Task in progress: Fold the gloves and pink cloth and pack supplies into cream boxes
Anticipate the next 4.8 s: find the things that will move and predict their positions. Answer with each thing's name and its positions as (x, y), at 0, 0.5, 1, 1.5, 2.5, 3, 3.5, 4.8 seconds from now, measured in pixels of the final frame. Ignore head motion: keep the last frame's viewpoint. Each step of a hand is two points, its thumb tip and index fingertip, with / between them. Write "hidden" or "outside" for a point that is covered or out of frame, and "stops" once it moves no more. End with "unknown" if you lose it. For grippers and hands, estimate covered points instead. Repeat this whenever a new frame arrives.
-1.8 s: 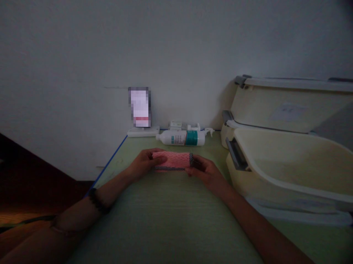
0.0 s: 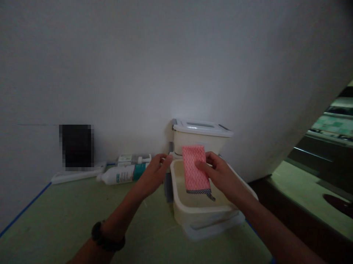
pink cloth with grey trim: (196, 169) (189, 184) (187, 186) (192, 185) (131, 239) (107, 256) (112, 247) (98, 240)
open cream plastic box: (208, 197) (208, 197) (208, 197) (191, 209) (139, 245) (141, 242) (141, 251) (138, 252)
left hand: (170, 158)/(169, 160) (112, 164)/(104, 158) (105, 167)/(98, 160) unknown
right hand: (196, 162)/(196, 161) (188, 175)/(184, 173) (185, 179)/(181, 177) (190, 180)/(187, 176) (129, 230)/(125, 219) (112, 242)/(104, 235) (122, 235)/(135, 234) outside

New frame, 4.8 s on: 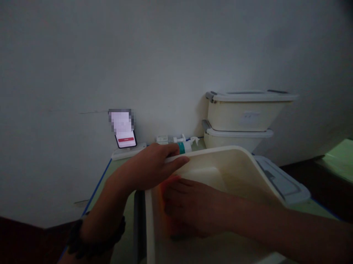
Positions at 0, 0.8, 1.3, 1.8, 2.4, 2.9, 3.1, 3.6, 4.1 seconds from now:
pink cloth with grey trim: (167, 198) (243, 169) stops
open cream plastic box: (215, 209) (206, 207) (204, 198) (217, 191) (272, 167) stops
left hand: (188, 159)/(176, 167) (181, 159)/(172, 161) (183, 156)/(172, 159) unknown
right hand: (174, 229)/(171, 218) (225, 171)/(217, 172) (242, 168)/(232, 152) (264, 150)/(252, 145) (298, 137)/(284, 136) (300, 141)/(289, 143) (297, 136)/(289, 132) (213, 177)/(204, 172) (182, 173)/(178, 161)

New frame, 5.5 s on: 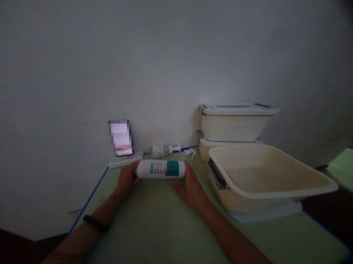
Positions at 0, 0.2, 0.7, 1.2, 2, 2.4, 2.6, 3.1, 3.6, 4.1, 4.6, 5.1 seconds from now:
white bottle with teal label: (160, 169) (164, 171) (160, 178) (160, 180) (162, 179) (169, 186) (180, 183) (173, 186) (173, 192) (169, 189) (173, 193) (185, 186)
left hand: (142, 167)/(143, 165) (142, 163)/(148, 164) (139, 165)/(144, 155) (143, 163)/(146, 160) (162, 196)/(153, 167) (153, 174)/(153, 158) (158, 180)/(156, 160) (160, 184)/(156, 160) (159, 184)/(158, 162) (143, 172)/(155, 156) (180, 155)/(182, 168) (140, 126)/(175, 140)
right hand: (175, 182)/(184, 161) (177, 182)/(187, 160) (168, 191)/(173, 180) (168, 200)/(172, 172) (169, 191)/(175, 167) (172, 182)/(167, 181) (184, 173)/(169, 188) (179, 175)/(166, 181) (173, 191)/(166, 182) (160, 218)/(167, 178) (163, 216)/(166, 189) (178, 234)/(187, 181)

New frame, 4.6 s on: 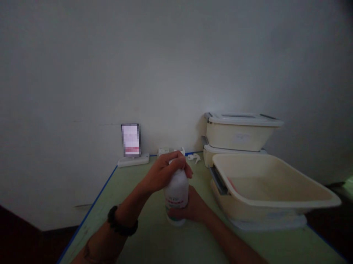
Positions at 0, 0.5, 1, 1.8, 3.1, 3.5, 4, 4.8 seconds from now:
open cream plastic box: (266, 189) (266, 189) (266, 189) (220, 200) (218, 213) (220, 213) (221, 214) (218, 205)
white bottle with teal label: (177, 194) (190, 185) (300, 152) (219, 174) (212, 211) (219, 217) (221, 221) (215, 212)
left hand: (186, 159)/(186, 171) (161, 136)/(185, 147) (211, 153)/(203, 149) (177, 186)/(172, 171) (176, 181)/(178, 166) (176, 183)/(178, 167) (177, 182)/(179, 167) (178, 178)/(180, 165)
right hand: (167, 215)/(170, 190) (182, 227)/(191, 183) (270, 158)/(269, 155) (227, 201)/(223, 173) (224, 234)/(208, 197) (226, 239)/(208, 205) (224, 242)/(201, 201) (226, 241)/(217, 200)

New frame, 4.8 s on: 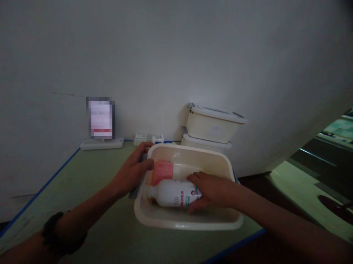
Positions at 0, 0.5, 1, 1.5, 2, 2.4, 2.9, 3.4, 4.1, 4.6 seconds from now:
open cream plastic box: (188, 187) (192, 195) (193, 195) (191, 192) (187, 188) (187, 189) (166, 192) (219, 168) (223, 173) (223, 173)
white bottle with teal label: (184, 194) (183, 195) (186, 199) (193, 200) (180, 195) (178, 195) (219, 178) stops
left hand: (153, 162)/(157, 150) (159, 162)/(155, 152) (153, 167)/(155, 156) (153, 162)/(153, 152) (153, 161)/(154, 151) (150, 163)/(152, 152) (126, 165)/(129, 152) (186, 150)/(184, 145) (159, 153)/(158, 148) (138, 154)/(146, 144)
right hand: (190, 216)/(187, 184) (192, 216)/(190, 185) (194, 217)/(193, 193) (195, 211)/(200, 198) (187, 212)/(187, 181) (189, 198)/(187, 177) (205, 170)/(194, 163) (239, 154)/(233, 152) (203, 152)/(198, 149) (158, 164)/(153, 159)

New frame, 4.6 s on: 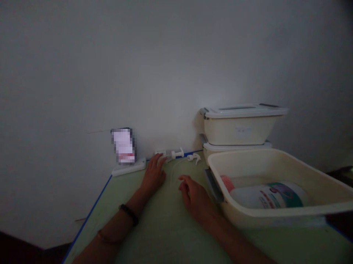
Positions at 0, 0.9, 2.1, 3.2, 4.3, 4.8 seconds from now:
small clear pump bottle: (165, 155) (163, 165) (161, 187) (155, 186) (164, 198) (168, 195)
left hand: (161, 173)/(167, 161) (163, 173)/(158, 161) (157, 199)/(148, 174) (165, 194)/(152, 172) (150, 181)/(153, 180) (153, 188)/(156, 183)
right hand: (182, 184)/(176, 179) (187, 187)/(182, 178) (187, 182)/(181, 182) (183, 195)/(171, 187) (168, 214)/(175, 187) (169, 206)/(180, 180)

